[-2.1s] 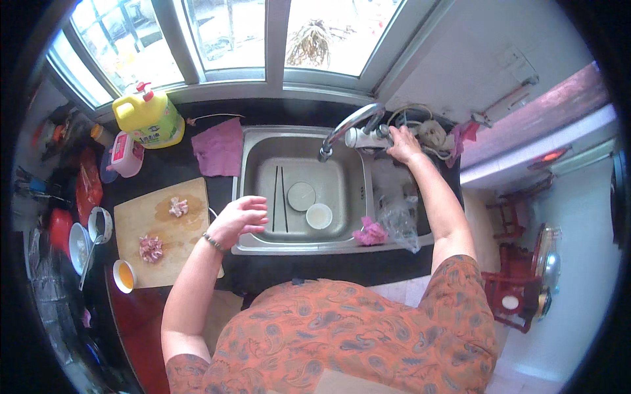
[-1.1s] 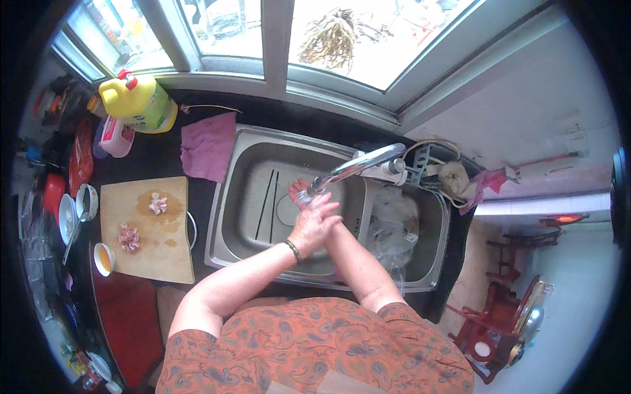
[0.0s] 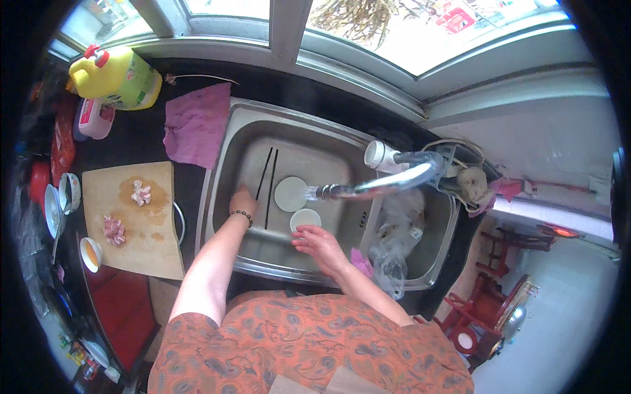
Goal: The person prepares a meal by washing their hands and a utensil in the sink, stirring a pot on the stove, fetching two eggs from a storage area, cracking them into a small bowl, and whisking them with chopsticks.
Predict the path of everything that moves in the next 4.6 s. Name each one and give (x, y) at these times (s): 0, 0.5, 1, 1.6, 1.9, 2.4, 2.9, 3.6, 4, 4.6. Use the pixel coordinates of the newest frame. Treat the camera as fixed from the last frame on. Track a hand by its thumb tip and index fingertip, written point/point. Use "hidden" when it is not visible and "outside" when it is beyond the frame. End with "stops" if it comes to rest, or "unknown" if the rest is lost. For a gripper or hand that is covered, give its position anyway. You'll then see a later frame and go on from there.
pair of black chopsticks: (266, 185) (264, 184) (299, 227) (314, 190) (318, 171) (275, 208) (246, 230) (167, 345) (104, 282) (109, 279)
faucet handle: (421, 167) (421, 167) (421, 167) (421, 167) (421, 167) (415, 160) (420, 154) hidden hidden hidden
left hand: (256, 198)/(249, 190) (265, 201)/(262, 199) (293, 242)/(297, 245) (306, 190)/(308, 200) (312, 168)/(316, 171) (275, 203)/(280, 201) (271, 214)/(276, 215) (178, 285)/(183, 281) (99, 266)/(98, 256) (102, 261)/(99, 245)
right hand: (305, 231)/(298, 228) (304, 230)/(298, 228) (298, 176)/(293, 172) (320, 149)/(309, 156) (317, 194)/(313, 179) (410, 169)/(426, 164) (418, 168)/(435, 147) (223, 326)/(214, 328) (125, 258)/(127, 257) (134, 259)/(131, 258)

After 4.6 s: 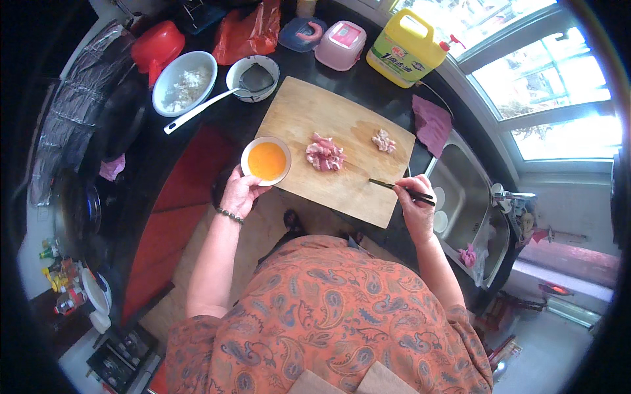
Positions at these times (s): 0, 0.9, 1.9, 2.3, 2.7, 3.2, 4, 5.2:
pair of black chopsticks: (402, 191) (464, 243) (497, 258) (504, 249) (503, 246) (501, 252) (504, 255) (508, 248)
small white bowl of eggs: (266, 161) (406, 219) (476, 242) (476, 237) (474, 233) (478, 234) stops
left hand: (259, 178)/(256, 160) (376, 208)/(375, 194) (457, 230)/(454, 220) (457, 226)/(453, 216) (456, 223)/(451, 212) (459, 223)/(454, 214) stops
right hand: (395, 188)/(399, 186) (467, 239)/(458, 236) (507, 252)/(498, 251) (510, 251)/(503, 249) (506, 249)/(499, 248) (505, 251)/(497, 250) (510, 250)/(504, 249) (509, 252)/(504, 250)

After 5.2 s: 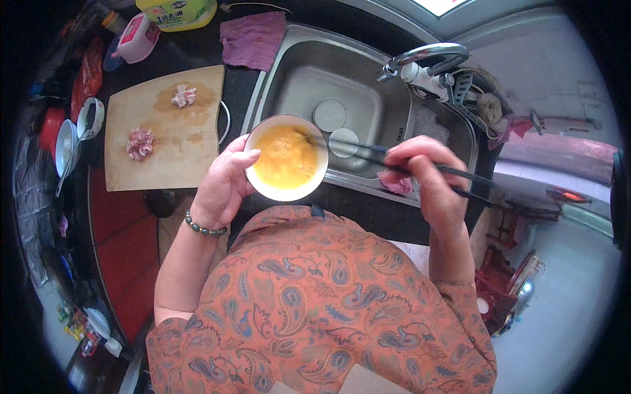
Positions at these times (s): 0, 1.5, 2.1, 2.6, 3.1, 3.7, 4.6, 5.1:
pair of black chopsticks: (394, 161) (394, 162) (401, 176) (399, 188) (393, 180) (372, 159) (128, 283) (94, 276)
small white bowl of eggs: (287, 158) (296, 163) (298, 162) (292, 162) (293, 163) (245, 178) (117, 302) (106, 299)
left hand: (256, 148)/(271, 134) (260, 146)/(282, 136) (262, 148)/(282, 136) (257, 149)/(276, 136) (256, 149)/(277, 135) (221, 168)/(242, 147) (121, 289)/(123, 273) (114, 296)/(118, 282)
right hand: (401, 168)/(385, 168) (428, 146)/(404, 149) (434, 171)/(408, 170) (411, 181)/(394, 182) (419, 166)/(398, 165) (382, 160)/(363, 165) (121, 278)/(128, 279) (90, 271)/(93, 272)

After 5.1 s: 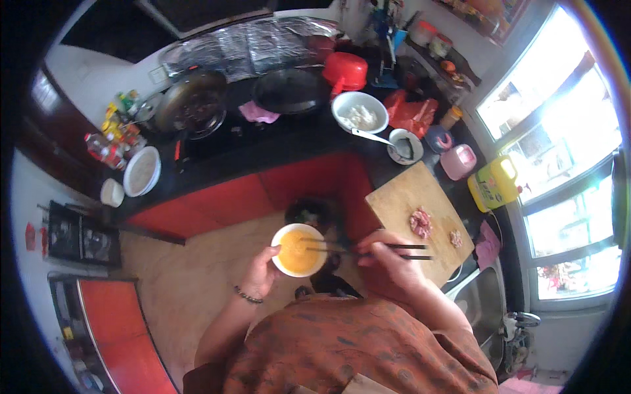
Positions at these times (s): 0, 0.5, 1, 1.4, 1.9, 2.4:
pair of black chopsticks: (367, 248) (378, 184) (356, 166) (324, 152) (302, 148) (306, 145)
small white bowl of eggs: (299, 250) (306, 187) (304, 144) (301, 139) stops
left hand: (276, 245)/(288, 243) (280, 191)/(289, 191) (286, 147)/(290, 150) (286, 141)/(289, 147) (256, 134)/(259, 144) (248, 135)/(251, 137)
right hand: (376, 243)/(367, 244) (391, 177)/(379, 180) (353, 179)/(353, 170) (325, 171)/(322, 158) (309, 161)/(303, 154) (313, 155)/(303, 145)

